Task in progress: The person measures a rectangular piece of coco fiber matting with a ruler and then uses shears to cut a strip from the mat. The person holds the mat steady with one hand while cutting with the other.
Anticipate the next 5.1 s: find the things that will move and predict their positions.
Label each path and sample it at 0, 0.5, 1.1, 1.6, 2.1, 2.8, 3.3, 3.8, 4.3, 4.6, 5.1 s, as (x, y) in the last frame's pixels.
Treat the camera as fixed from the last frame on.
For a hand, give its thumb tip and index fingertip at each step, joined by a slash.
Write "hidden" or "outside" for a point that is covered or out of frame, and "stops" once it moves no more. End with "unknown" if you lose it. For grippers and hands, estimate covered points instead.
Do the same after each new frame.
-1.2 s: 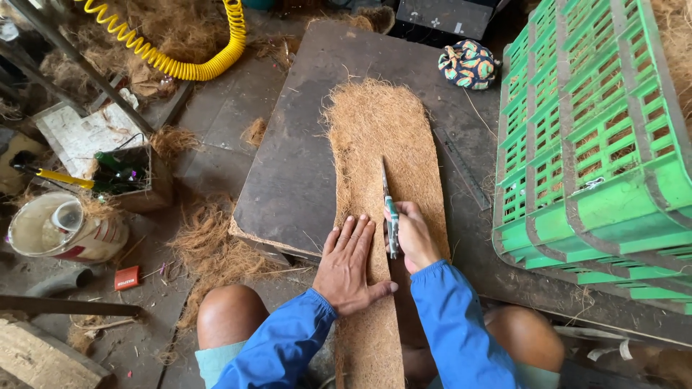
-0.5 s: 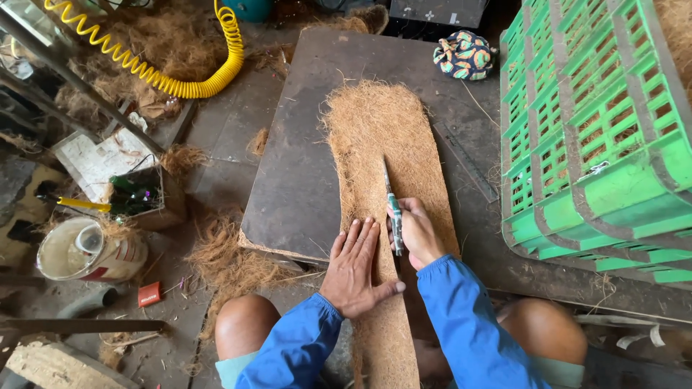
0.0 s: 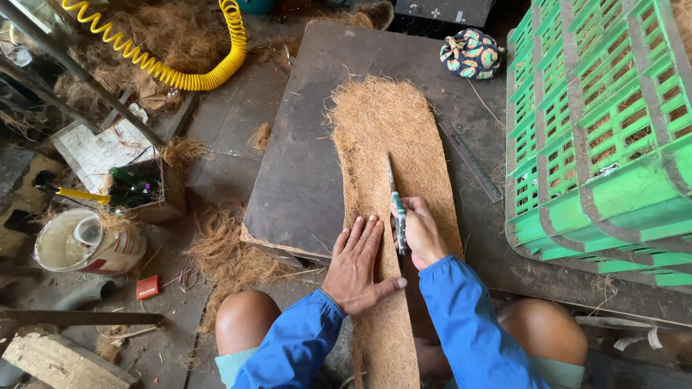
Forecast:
green-handled shears: (397, 203) (397, 203) (396, 195) (394, 196) (401, 198) (401, 185) (398, 183) (398, 175) (398, 170) (397, 171) (397, 161)
left hand: (412, 284)/(380, 223) (414, 282)/(380, 223) (414, 283)/(381, 224) (415, 284)/(382, 225) (428, 285)/(385, 226) (388, 262)/(382, 226) (387, 266)/(381, 227) (385, 271)/(381, 227) stops
right hand: (394, 204)/(396, 205) (395, 204)/(397, 205) (394, 196)/(396, 196) (392, 198)/(397, 197) (399, 197)/(402, 200) (400, 186)/(400, 192) (394, 187)/(397, 190) (395, 175)/(398, 182) (395, 171)/(397, 176) (394, 177)/(398, 177) (396, 161)/(399, 165)

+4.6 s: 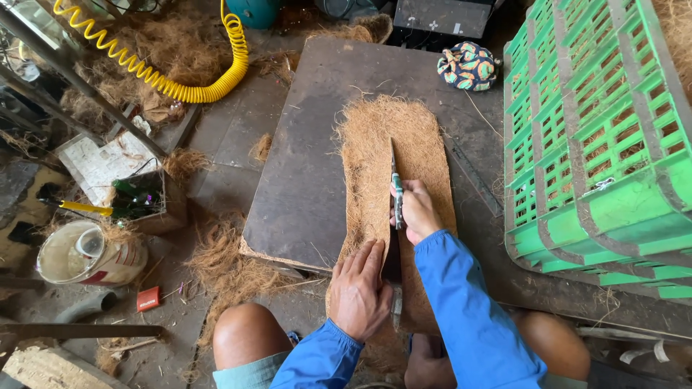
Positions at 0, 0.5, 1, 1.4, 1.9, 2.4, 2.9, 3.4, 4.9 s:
green-handled shears: (396, 183) (396, 173) (395, 173) (396, 166) (394, 168) (393, 153) (393, 152) (393, 141) (395, 129)
right hand: (392, 188)/(397, 189) (394, 173)/(397, 177) (393, 177)/(396, 179) (393, 165)/(396, 170) (390, 171)/(395, 170) (393, 154)/(396, 157) (390, 156)/(395, 157) (392, 143)/(395, 148) (388, 132)/(398, 138)

